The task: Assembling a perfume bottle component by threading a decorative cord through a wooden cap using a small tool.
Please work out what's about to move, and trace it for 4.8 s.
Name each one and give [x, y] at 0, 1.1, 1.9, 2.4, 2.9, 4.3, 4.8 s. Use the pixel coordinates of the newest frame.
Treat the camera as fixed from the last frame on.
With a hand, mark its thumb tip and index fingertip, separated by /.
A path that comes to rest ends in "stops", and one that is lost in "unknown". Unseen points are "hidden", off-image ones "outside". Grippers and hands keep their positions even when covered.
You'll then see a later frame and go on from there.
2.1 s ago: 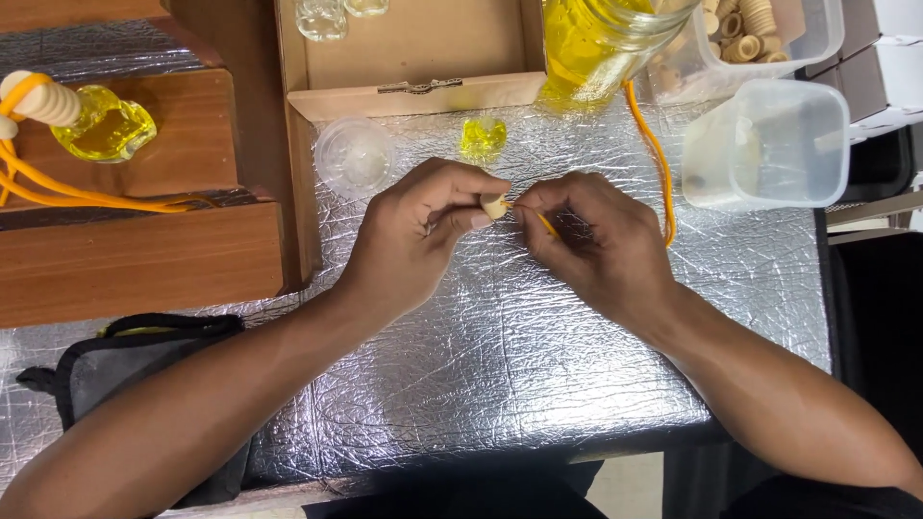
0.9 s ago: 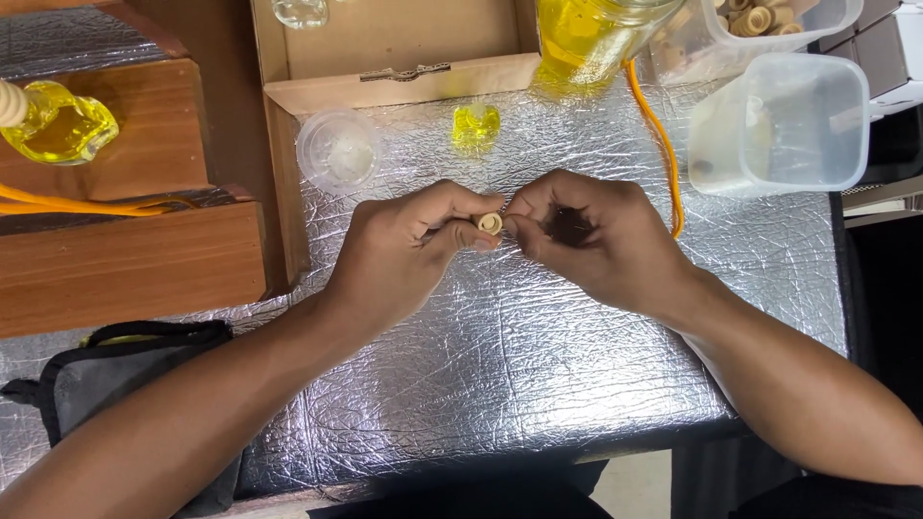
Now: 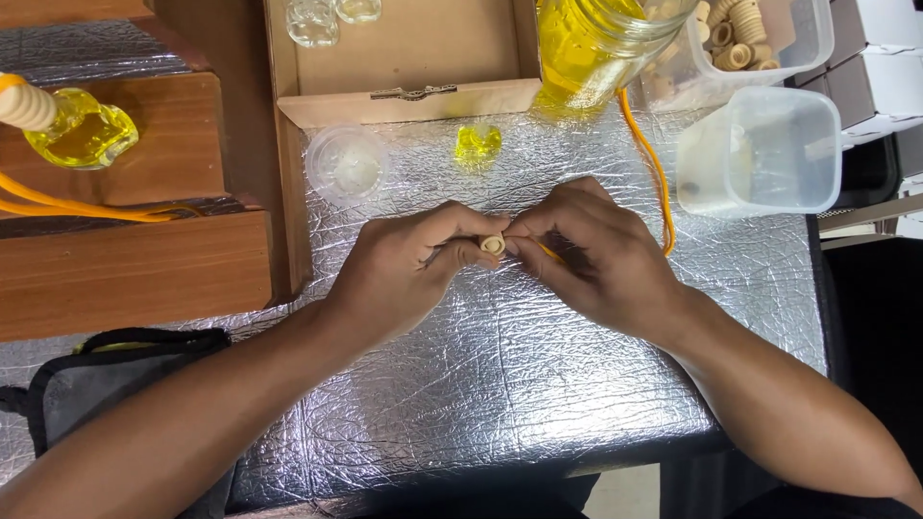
ribbed wooden cap: [492, 245] [500, 213] [477, 191] [473, 190] [481, 201] [478, 195] [481, 202]
orange cord: [668, 225] [656, 214] [658, 189] [671, 227] [599, 278] [599, 277] [672, 220]
small wooden bead: hidden hidden [514, 279] [505, 237] [529, 161] hidden [532, 167]
left hand: [482, 250]/[500, 237] [493, 238]/[496, 218] [473, 212]/[485, 162] [473, 203]/[483, 170] [480, 220]/[492, 185] [474, 214]/[480, 173] [473, 213]/[486, 183]
right hand: [512, 244]/[509, 241] [517, 225]/[516, 210] [551, 206]/[531, 212] [514, 273]/[502, 252] [531, 191]/[524, 171] [535, 188]/[547, 173] [516, 230]/[518, 207]

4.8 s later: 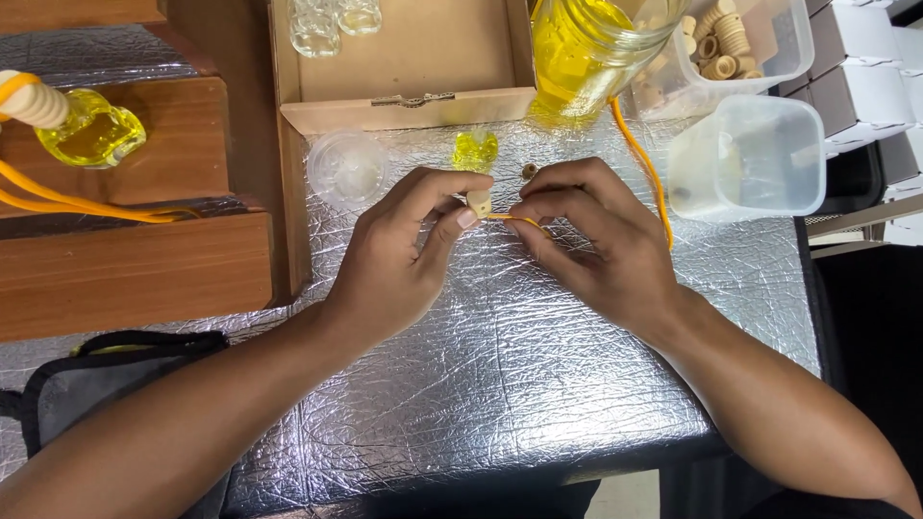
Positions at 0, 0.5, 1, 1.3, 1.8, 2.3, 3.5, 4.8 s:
ribbed wooden cap: [479, 203] [484, 211] [488, 215] [495, 225] [499, 238] [496, 240] [500, 222] [518, 203]
orange cord: [665, 219] [665, 223] [663, 229] [664, 230] [655, 225] [647, 222] [652, 222] [654, 190]
left hand: [471, 214]/[484, 185] [472, 224]/[490, 191] [478, 230]/[497, 200] [493, 244]/[499, 213] [505, 264]/[500, 225] [506, 264]/[499, 227] [472, 226]/[472, 217] [476, 219]/[505, 187]
right hand: [513, 231]/[516, 208] [514, 231]/[518, 212] [509, 240]/[515, 221] [508, 243]/[517, 223] [511, 238]/[498, 220] [509, 238]/[489, 219] [505, 243]/[508, 208] [525, 220]/[529, 189]

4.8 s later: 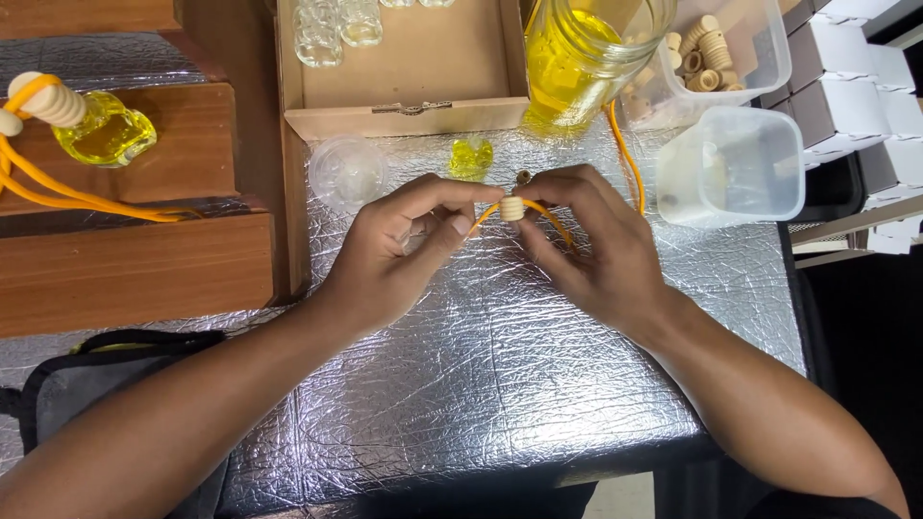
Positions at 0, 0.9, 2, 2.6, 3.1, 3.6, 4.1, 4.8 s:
ribbed wooden cap: [512, 208] [515, 203] [513, 213] [532, 191] [506, 221] [526, 199] [502, 240] [542, 187]
orange cord: [640, 195] [644, 188] [636, 181] [588, 228] [554, 238] [571, 219] [532, 234] [512, 263]
left hand: [471, 222]/[500, 192] [481, 235]/[502, 181] [482, 236]/[496, 201] [495, 277]/[508, 178] [482, 245]/[489, 218] [484, 259]/[504, 186] [468, 218]/[485, 155] [485, 258]/[532, 251]
right hand: [519, 224]/[522, 194] [522, 219]/[528, 190] [511, 229]/[520, 200] [530, 204]/[543, 175] [506, 240]/[512, 206] [521, 216]/[534, 185] [500, 261]/[505, 227] [530, 212]/[555, 178]

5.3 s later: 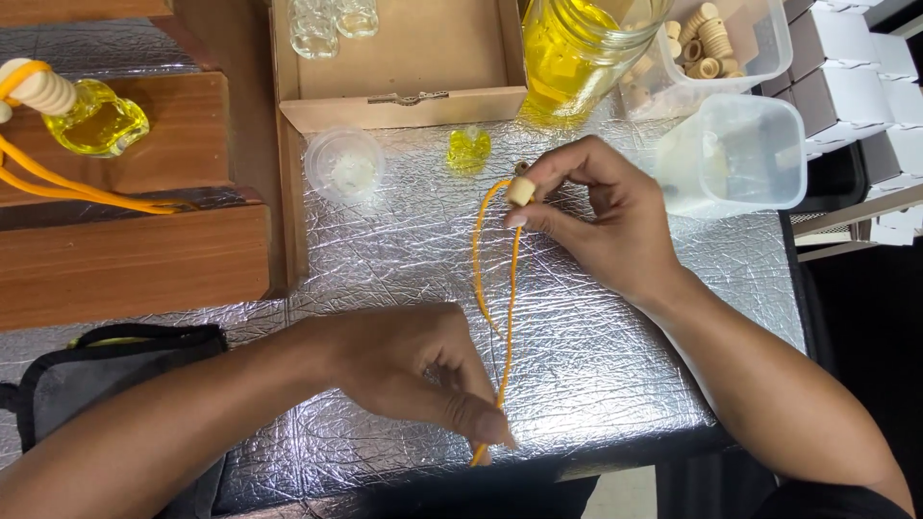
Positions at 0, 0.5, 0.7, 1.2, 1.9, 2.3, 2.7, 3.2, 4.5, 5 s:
ribbed wooden cap: [521, 190] [494, 224] [496, 220] [501, 202] [509, 192] [509, 190] [496, 231] [517, 195] [503, 234] [508, 201]
orange cord: [515, 259] [507, 262] [509, 258] [516, 239] [527, 233] [527, 230] [522, 230] [536, 234] [501, 256] [527, 231]
left hand: [496, 432]/[489, 451] [471, 219]/[471, 199] [481, 232]/[479, 211] [468, 213]/[485, 190] [473, 223]/[490, 180] [474, 225]/[492, 179] [454, 202]/[485, 201] [463, 220]/[536, 281] [489, 260]/[508, 269] [483, 239]/[539, 246]
right hand: [511, 219]/[531, 181] [497, 255]/[495, 215] [495, 251]/[497, 211] [508, 213]/[507, 188] [515, 203]/[517, 173] [517, 202]/[518, 171] [505, 247]/[505, 216] [525, 205]/[531, 177] [516, 242]/[514, 220] [521, 209]/[525, 187]

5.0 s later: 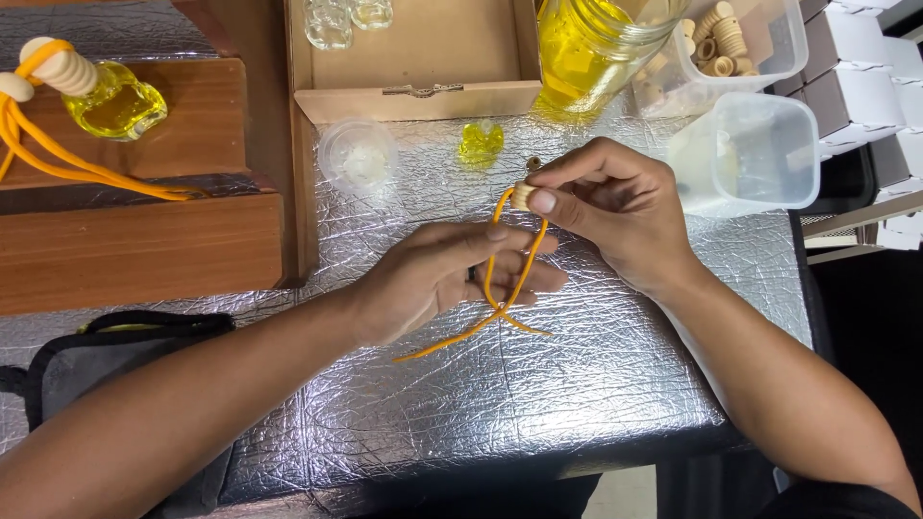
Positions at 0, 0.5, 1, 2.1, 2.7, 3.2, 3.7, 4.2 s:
ribbed wooden cap: [524, 196] [536, 181] [537, 172] [542, 159] [548, 150] [545, 152] [541, 153] [530, 168]
orange cord: [542, 226] [549, 210] [550, 200] [552, 183] [559, 176] [557, 177] [553, 179] [554, 199]
left hand: [500, 233]/[554, 241] [520, 301]/[557, 275] [512, 375]/[528, 370] [518, 373]/[524, 372] [521, 374]/[529, 369] [523, 373]/[528, 369] [521, 373]/[528, 369] [530, 364]/[472, 396]
right hand: [537, 204]/[541, 183] [547, 189]/[555, 167] [547, 179]/[558, 159] [556, 163]/[546, 138] [559, 155]/[555, 131] [557, 157]/[551, 132] [553, 157]/[547, 136] [543, 174]/[533, 154]

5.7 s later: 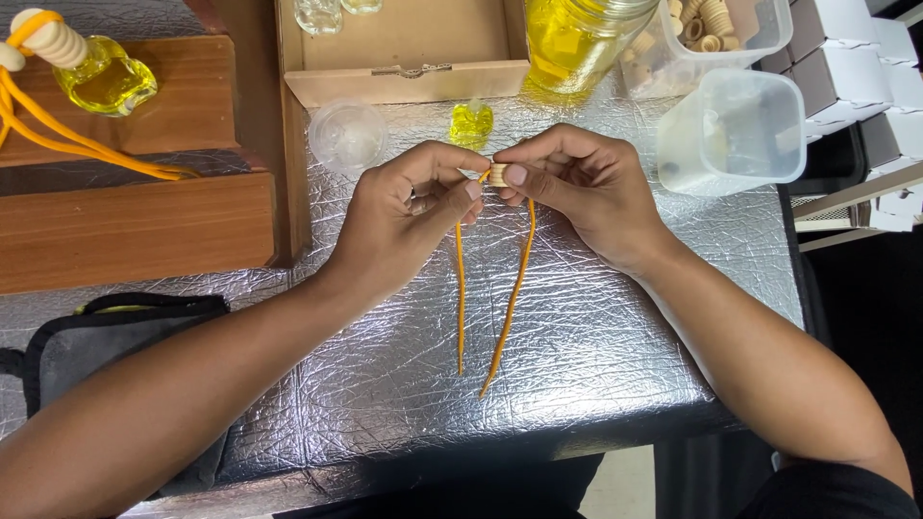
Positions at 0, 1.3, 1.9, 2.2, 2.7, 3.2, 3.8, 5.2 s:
ribbed wooden cap: [499, 176] [504, 207] [524, 160] [527, 143] [528, 139] [535, 134] [536, 130] [496, 183]
orange cord: [529, 205] [490, 200] [511, 162] [514, 151] [514, 146] [522, 141] [523, 137] [483, 185]
left hand: [477, 197]/[487, 168] [439, 156]/[505, 151] [509, 267]/[528, 259] [516, 322]/[522, 328] [512, 359]/[518, 353] [510, 356]/[517, 350] [511, 359]/[515, 353] [483, 197]/[484, 182]
right hand: [513, 181]/[500, 160] [518, 214]/[515, 189] [539, 164]/[536, 144] [541, 147]/[542, 128] [539, 138]/[542, 126] [548, 134]/[548, 119] [549, 132]/[547, 113] [513, 188]/[500, 168]

